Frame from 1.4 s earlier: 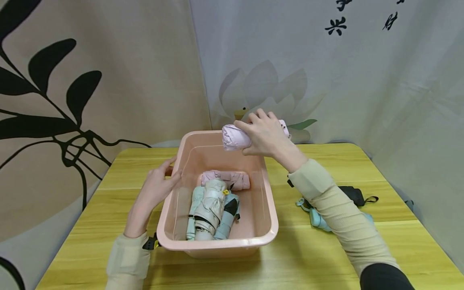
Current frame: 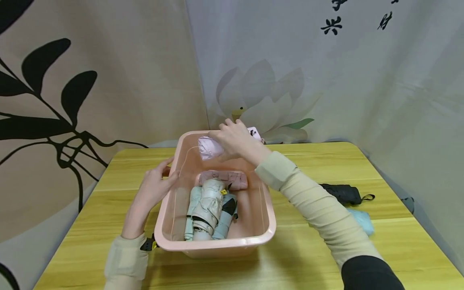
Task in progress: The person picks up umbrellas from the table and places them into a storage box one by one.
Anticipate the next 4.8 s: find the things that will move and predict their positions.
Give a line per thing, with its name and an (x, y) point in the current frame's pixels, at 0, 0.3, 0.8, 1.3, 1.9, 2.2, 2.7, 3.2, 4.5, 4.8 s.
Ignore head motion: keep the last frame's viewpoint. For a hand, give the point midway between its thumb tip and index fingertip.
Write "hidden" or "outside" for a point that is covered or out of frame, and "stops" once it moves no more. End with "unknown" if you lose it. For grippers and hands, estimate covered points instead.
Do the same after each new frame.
pink folded umbrella with black patch: (229, 143) (225, 143) (222, 145) (218, 163) stops
right hand: (208, 149) (203, 149) (202, 149) (201, 147) (230, 141) (248, 145) (274, 155) (299, 168) (319, 192) (318, 192)

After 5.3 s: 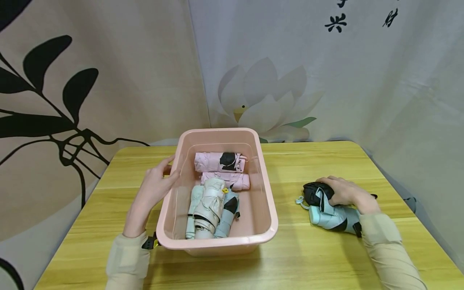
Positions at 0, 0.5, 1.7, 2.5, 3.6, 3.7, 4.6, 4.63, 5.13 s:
black folded umbrella: (333, 193) (333, 193) (334, 193) (334, 187) (334, 181) (334, 180) (332, 172) (332, 171) (331, 167)
right hand: (319, 190) (318, 191) (319, 189) (316, 184) (315, 179) (315, 178) (314, 170) (313, 170) (312, 166)

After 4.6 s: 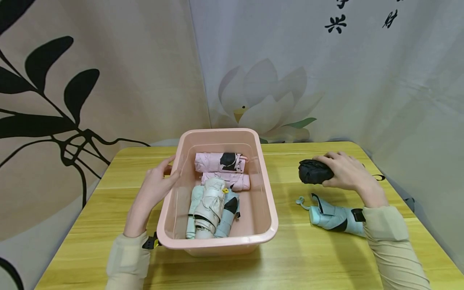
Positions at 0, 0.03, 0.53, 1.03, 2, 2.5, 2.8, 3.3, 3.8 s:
black folded umbrella: (332, 172) (332, 172) (331, 167) (329, 163) (321, 152) (308, 146) (299, 143) (282, 140) (266, 139)
right hand: (314, 171) (313, 170) (312, 166) (310, 162) (302, 152) (289, 147) (280, 144) (263, 141) (248, 140)

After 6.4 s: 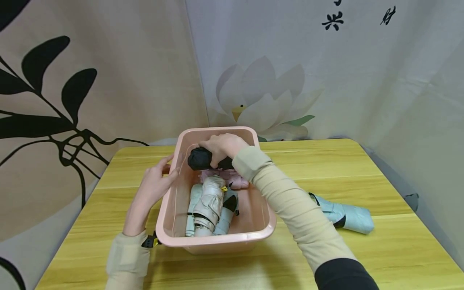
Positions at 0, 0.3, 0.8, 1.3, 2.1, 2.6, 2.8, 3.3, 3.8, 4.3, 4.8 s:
black folded umbrella: hidden (218, 161) (221, 170) stops

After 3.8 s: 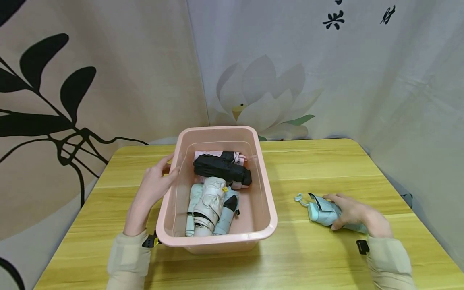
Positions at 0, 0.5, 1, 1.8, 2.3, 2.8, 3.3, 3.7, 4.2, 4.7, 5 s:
light blue folded umbrella: (339, 215) (339, 215) (338, 215) (330, 206) (328, 201) (325, 192) (321, 179) (315, 166) (297, 151) (261, 147) (240, 154)
right hand: (323, 212) (323, 213) (322, 213) (312, 205) (310, 199) (307, 190) (304, 178) (300, 166) (282, 152) (241, 147) (222, 154)

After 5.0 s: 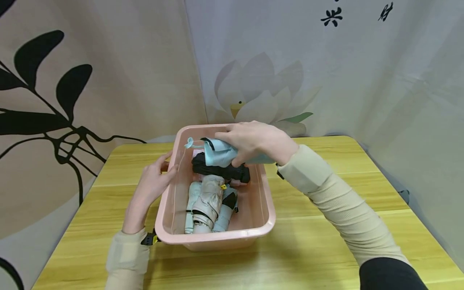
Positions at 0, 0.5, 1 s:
light blue folded umbrella: (239, 152) (214, 168) (213, 177)
right hand: (221, 153) (196, 168) (197, 174)

